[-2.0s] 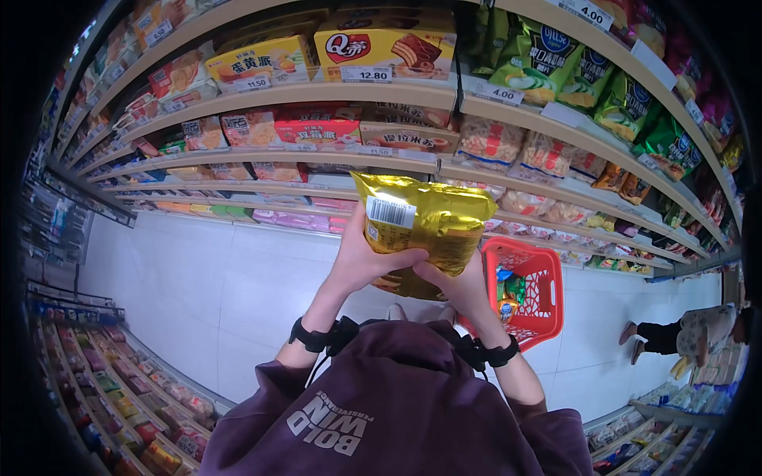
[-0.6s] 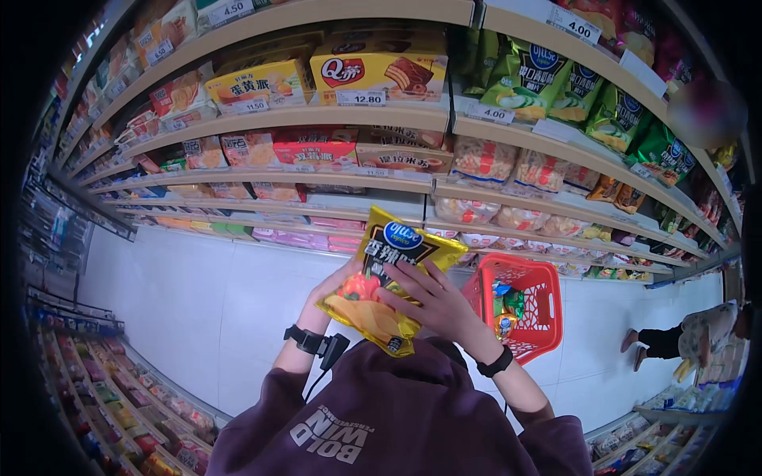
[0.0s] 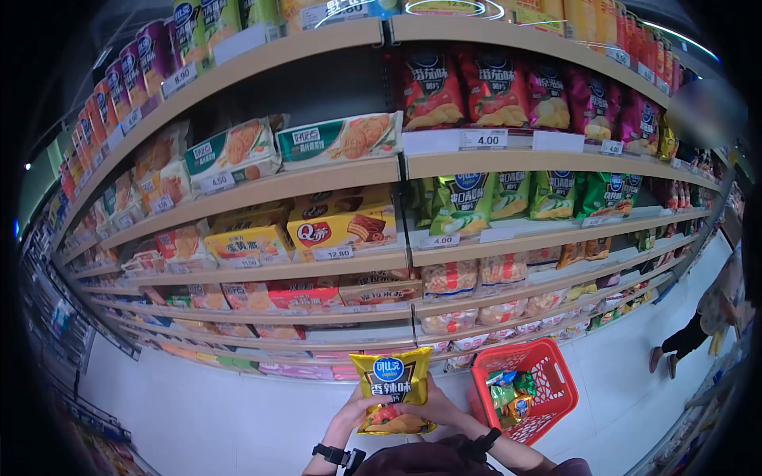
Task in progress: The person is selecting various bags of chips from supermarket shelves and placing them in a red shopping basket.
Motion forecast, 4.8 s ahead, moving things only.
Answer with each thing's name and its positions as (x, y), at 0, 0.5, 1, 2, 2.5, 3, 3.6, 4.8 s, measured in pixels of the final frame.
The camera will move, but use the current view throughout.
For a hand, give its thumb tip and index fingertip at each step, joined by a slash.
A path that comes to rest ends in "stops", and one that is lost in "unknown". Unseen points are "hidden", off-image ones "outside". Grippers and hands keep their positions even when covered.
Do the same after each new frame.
yellow bag of spicy chips: (392, 392) (385, 383) (394, 382) (570, 405) (559, 414) (534, 405) (642, 382) (664, 291)
left hand: (390, 401)/(387, 378) (378, 388)/(375, 375) (381, 381)/(387, 374) (571, 405)/(570, 398) (558, 419)/(555, 407) (537, 402)/(531, 396) (646, 374)/(637, 374) (668, 284)/(657, 282)
right hand: (397, 411)/(413, 366) (425, 398)/(436, 375) (441, 419)/(449, 400) (583, 412)/(576, 408) (567, 418)/(567, 399) (543, 406)/(544, 388) (648, 377)/(643, 373) (667, 295)/(664, 285)

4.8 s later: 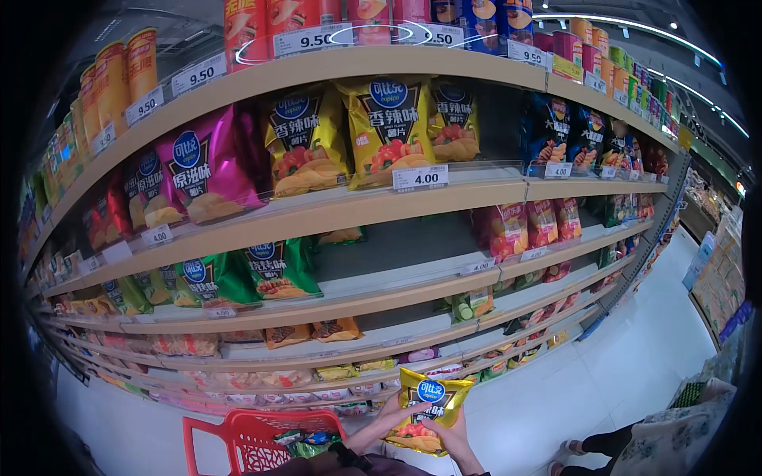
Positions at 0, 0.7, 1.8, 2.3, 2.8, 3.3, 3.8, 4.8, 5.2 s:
yellow bag of spicy chips: (425, 412) (437, 362) (449, 386) (438, 388) (444, 386) (444, 374) (476, 219) (410, 137) (404, 138)
left hand: (429, 406)/(424, 392) (467, 335)/(450, 320) (482, 363)/(460, 345) (466, 358)/(453, 352) (470, 357)/(454, 350) (478, 351)/(457, 343) (481, 314)/(472, 297) (501, 166)/(491, 142) (492, 166)/(483, 149)
right hand: (423, 424)/(444, 397) (476, 333)/(475, 314) (485, 360)/(476, 338) (473, 359)/(467, 342) (478, 358)/(473, 340) (484, 350)/(480, 325) (555, 189)/(539, 168) (480, 116)/(470, 113) (481, 149)/(485, 127)

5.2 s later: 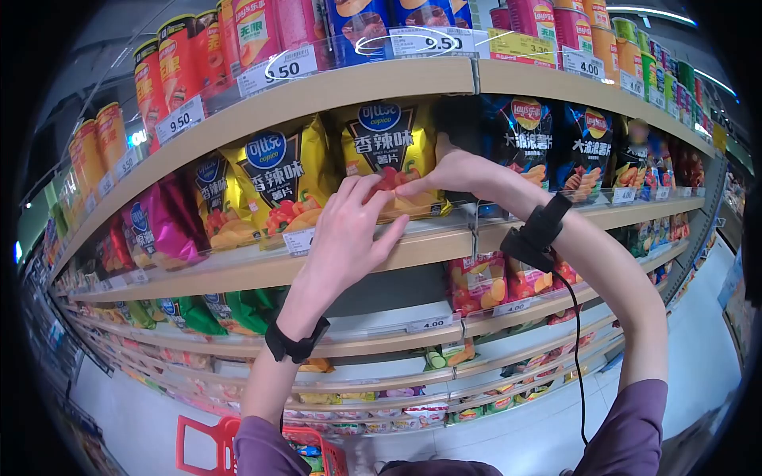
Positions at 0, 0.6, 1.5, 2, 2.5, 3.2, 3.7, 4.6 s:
left hand: (401, 219)/(388, 196) (301, 198)/(279, 159) (302, 193)/(272, 142) (305, 222)/(288, 170) (300, 190)/(277, 137) (310, 225)/(270, 166) outside (374, 456)/(376, 453)
right hand: (399, 193)/(431, 154) (403, 187)/(430, 104) (375, 201)/(344, 143) (372, 208)/(364, 157) (357, 185)/(349, 119) (351, 215)/(345, 143) (447, 443)/(446, 432) (445, 455)/(446, 450)

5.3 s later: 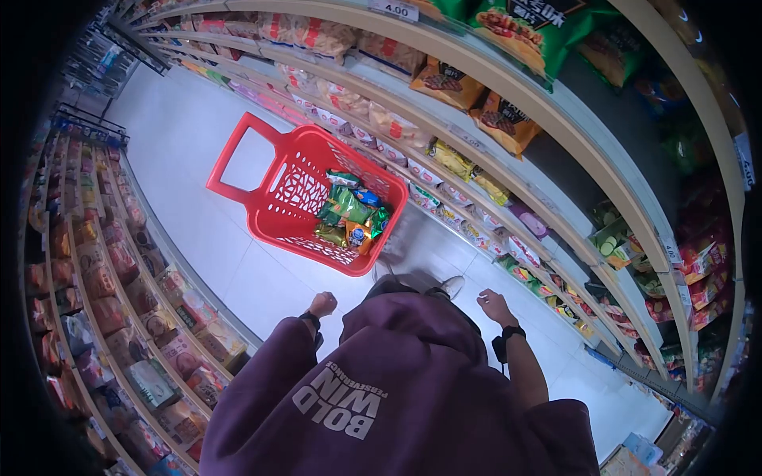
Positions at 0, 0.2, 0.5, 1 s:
left hand: (334, 300)/(332, 301) (347, 280)/(346, 282) (351, 256)/(351, 257) (338, 266)/(337, 268)
right hand: (477, 300)/(481, 295) (469, 302)/(474, 297) (462, 300)/(468, 296) (458, 292)/(463, 289)

